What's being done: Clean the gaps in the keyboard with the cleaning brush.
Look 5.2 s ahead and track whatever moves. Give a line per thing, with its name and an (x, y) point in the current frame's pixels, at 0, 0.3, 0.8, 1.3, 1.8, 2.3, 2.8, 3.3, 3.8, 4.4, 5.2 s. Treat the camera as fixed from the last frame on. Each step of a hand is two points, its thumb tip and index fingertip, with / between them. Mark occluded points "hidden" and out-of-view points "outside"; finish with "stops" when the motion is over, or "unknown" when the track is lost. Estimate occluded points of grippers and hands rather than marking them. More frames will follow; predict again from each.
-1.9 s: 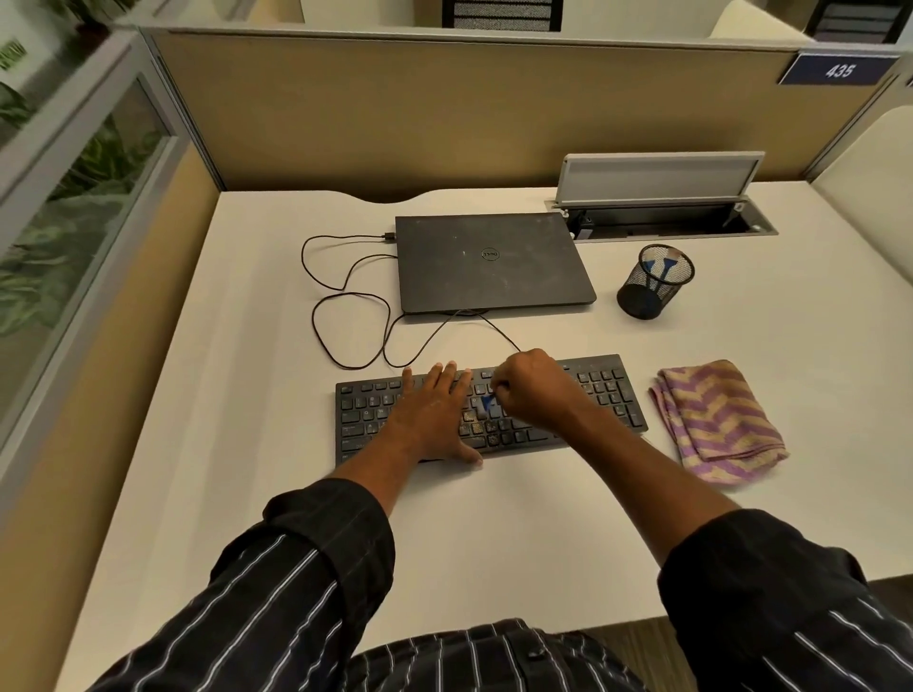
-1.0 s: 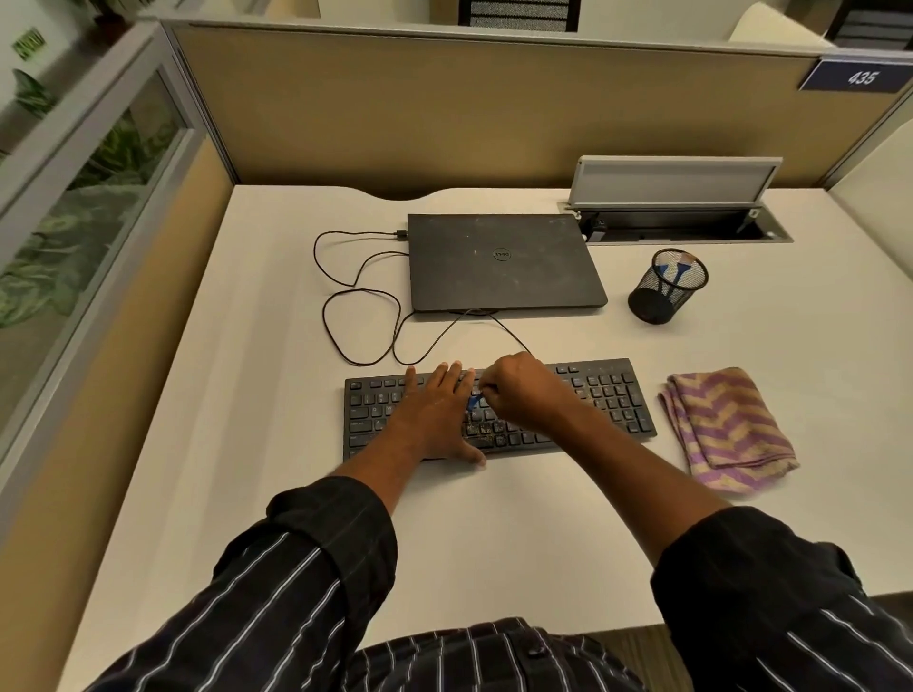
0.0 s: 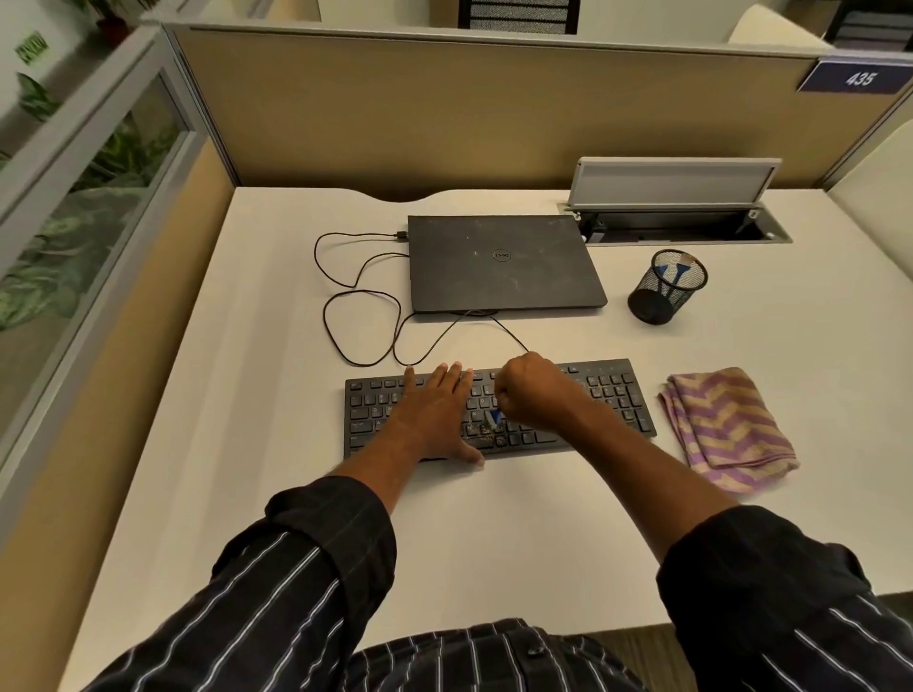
small blue cleaning brush: (498, 411) (507, 413) (493, 401) (487, 410) (477, 416) (463, 396) (464, 412) (455, 421) (442, 399) (449, 422) (433, 418)
left hand: (484, 458)/(468, 365) (485, 459)/(468, 365) (485, 459)/(468, 366) (474, 461)/(453, 367) (469, 461)/(450, 368) (464, 462)/(443, 367) (462, 462)/(441, 368) (459, 462)/(436, 368) (449, 464)/(424, 369) (439, 464)/(412, 371) (429, 464)/(404, 372)
right hand: (503, 392)/(502, 398) (506, 395)/(505, 397) (502, 386)/(504, 394) (490, 392)/(491, 392) (480, 396)/(482, 400) (471, 382)/(469, 389) (465, 396)/(468, 401) (457, 399)/(462, 407) (453, 384)/(455, 398) (449, 402)/(453, 409) (434, 396)/(438, 406)

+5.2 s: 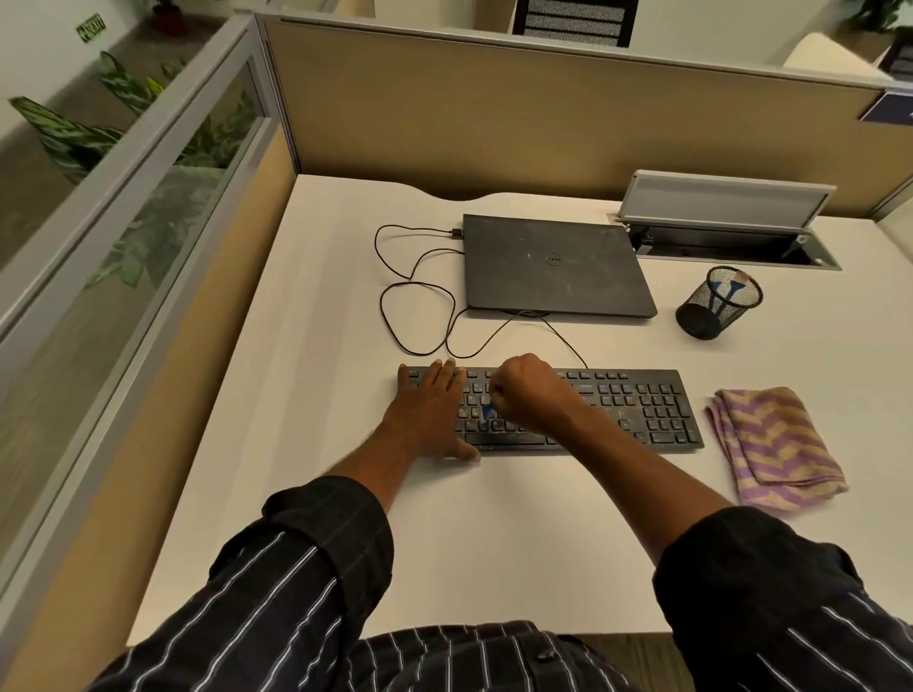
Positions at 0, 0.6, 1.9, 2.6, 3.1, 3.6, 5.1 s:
small blue cleaning brush: (492, 410) (483, 403) (475, 404) (463, 389) (448, 405) (464, 409) (437, 403)
left hand: (481, 454)/(459, 363) (476, 454)/(459, 364) (463, 455)/(448, 364) (464, 455)/(447, 364) (461, 455)/(441, 361) (458, 455)/(440, 362) (438, 457)/(421, 360)
right hand: (495, 388)/(497, 399) (486, 389)/(493, 391) (481, 388)/(479, 391) (475, 376)/(471, 386) (458, 389)/(464, 401) (465, 395)/(474, 395) (441, 390)/(449, 395)

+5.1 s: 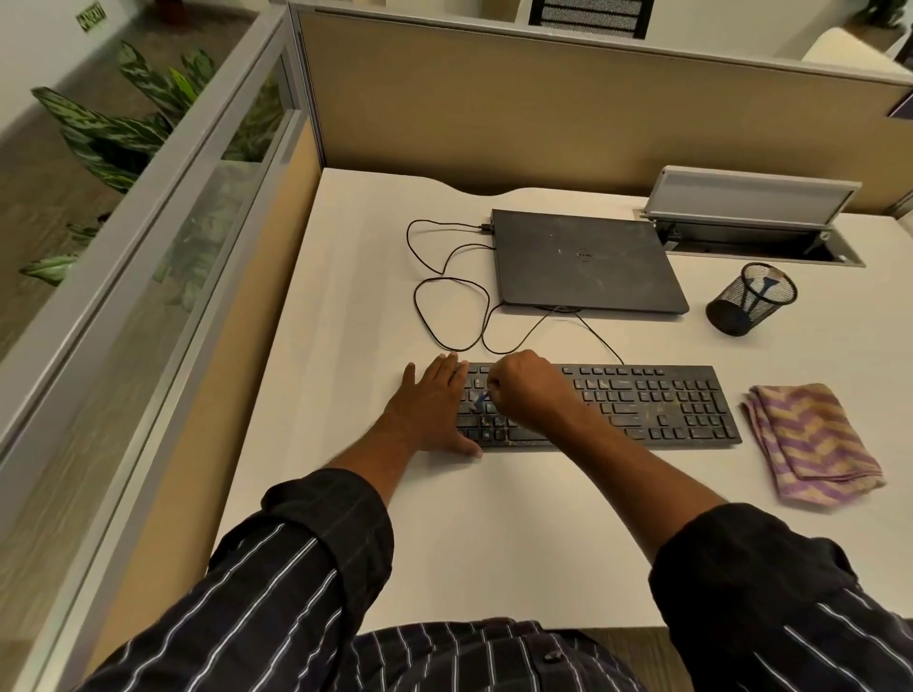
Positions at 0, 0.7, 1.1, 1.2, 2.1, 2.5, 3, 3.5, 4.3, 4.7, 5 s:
small blue cleaning brush: (484, 399) (487, 391) (474, 386) (476, 398) (458, 412) (457, 411) (460, 406) (457, 400) (513, 403) (541, 406) (534, 406)
left hand: (483, 452)/(461, 356) (483, 451)/(461, 356) (479, 452)/(458, 353) (477, 452)/(455, 353) (467, 455)/(451, 349) (459, 453)/(435, 358) (460, 453)/(439, 360) (468, 453)/(450, 357) (486, 455)/(472, 357) (506, 452)/(490, 357) (521, 449)/(504, 356)
right hand: (488, 386)/(496, 391) (493, 376)/(497, 380) (487, 371)/(489, 380) (481, 382)/(486, 386) (462, 393)/(464, 398) (458, 398)/(466, 395) (460, 390)/(466, 390) (466, 382)/(478, 392) (524, 377)/(532, 382) (547, 383)/(555, 381) (535, 389)/(549, 385)

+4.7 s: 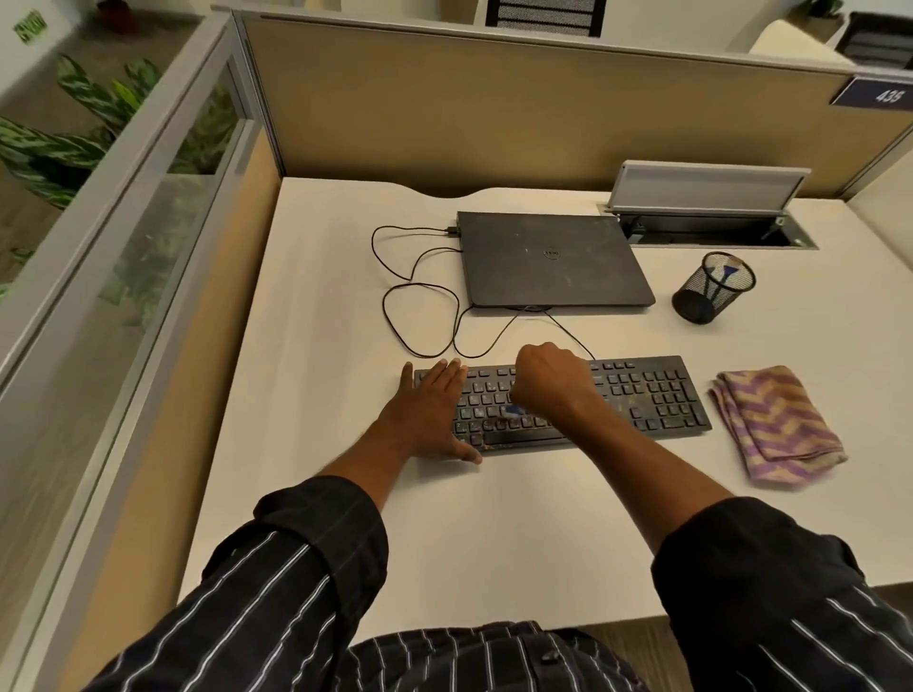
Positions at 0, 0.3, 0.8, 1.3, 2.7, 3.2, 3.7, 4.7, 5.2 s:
small blue cleaning brush: (514, 408) (508, 408) (541, 407) (575, 405) (630, 402) (631, 413) (631, 413) (636, 402) (617, 412)
left hand: (483, 456)/(462, 361) (498, 452)/(476, 360) (515, 451)/(496, 359) (534, 446)/(517, 358) (588, 447)/(569, 359) stops
right hand: (519, 385)/(526, 382) (507, 391)/(521, 387) (541, 390)/(553, 377) (573, 390)/(583, 378) (630, 392)/(639, 378) (631, 402)/(641, 400) (633, 399)/(635, 404) (640, 386)/(640, 394) (621, 399)/(625, 413)

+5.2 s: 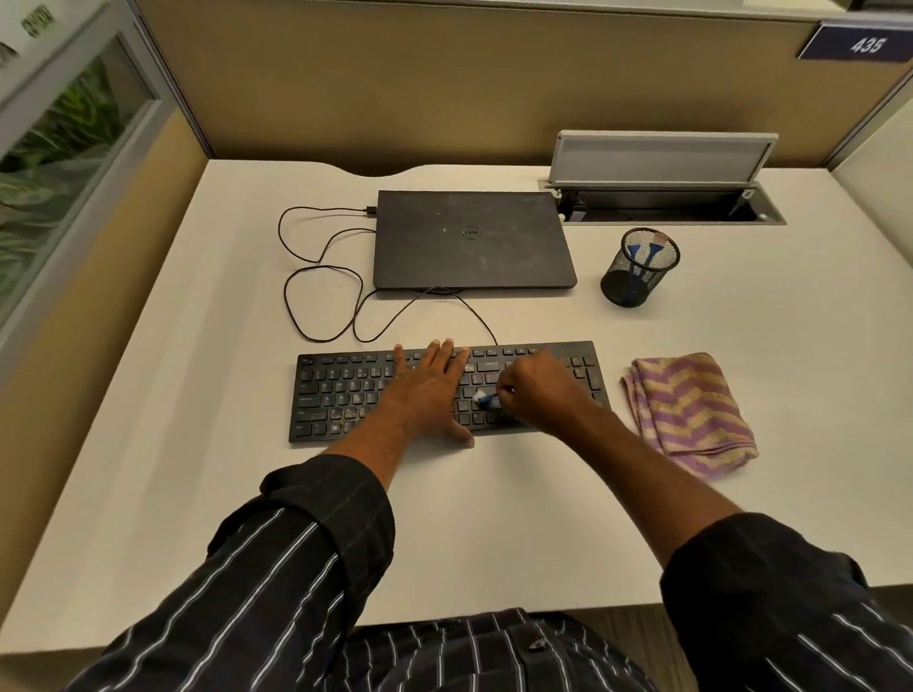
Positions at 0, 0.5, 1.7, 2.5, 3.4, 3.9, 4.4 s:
small blue cleaning brush: (494, 401) (481, 404) (467, 399) (446, 395) (456, 403) (445, 408) (443, 396)
left hand: (475, 438)/(465, 343) (446, 440)/(441, 344) (441, 439)/(437, 345) (429, 441)/(423, 347) stops
right hand: (498, 387)/(503, 402) (483, 389)/(484, 391) (473, 381)/(477, 389) (449, 377)/(459, 386) (460, 390)/(463, 393) (449, 390)/(453, 395) (448, 377)/(453, 386)

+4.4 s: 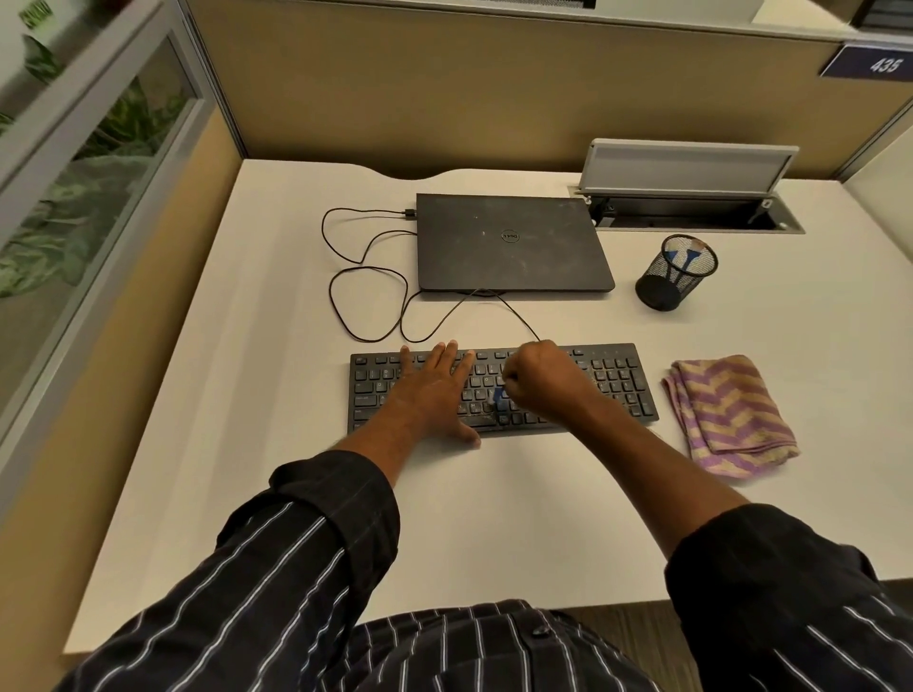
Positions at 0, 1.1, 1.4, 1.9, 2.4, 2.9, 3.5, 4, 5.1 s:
small blue cleaning brush: (502, 395) (495, 406) (493, 402) (490, 410) (485, 410) (467, 401) (472, 409) (457, 401) (445, 409)
left hand: (481, 440)/(470, 346) (477, 440)/(466, 347) (477, 440)/(466, 347) (472, 439)/(460, 346) (467, 441)/(455, 347) (463, 441)/(447, 348) (461, 441)/(445, 349) (454, 441)/(440, 349) (435, 443)/(420, 350)
right hand: (508, 377)/(511, 385) (497, 395)/(497, 394) (495, 392)/(490, 389) (491, 394)/(494, 395) (485, 389)/(492, 394) (472, 379)/(479, 393) (477, 389)/(482, 393) (464, 382)/(475, 396) (447, 389)/(449, 395)

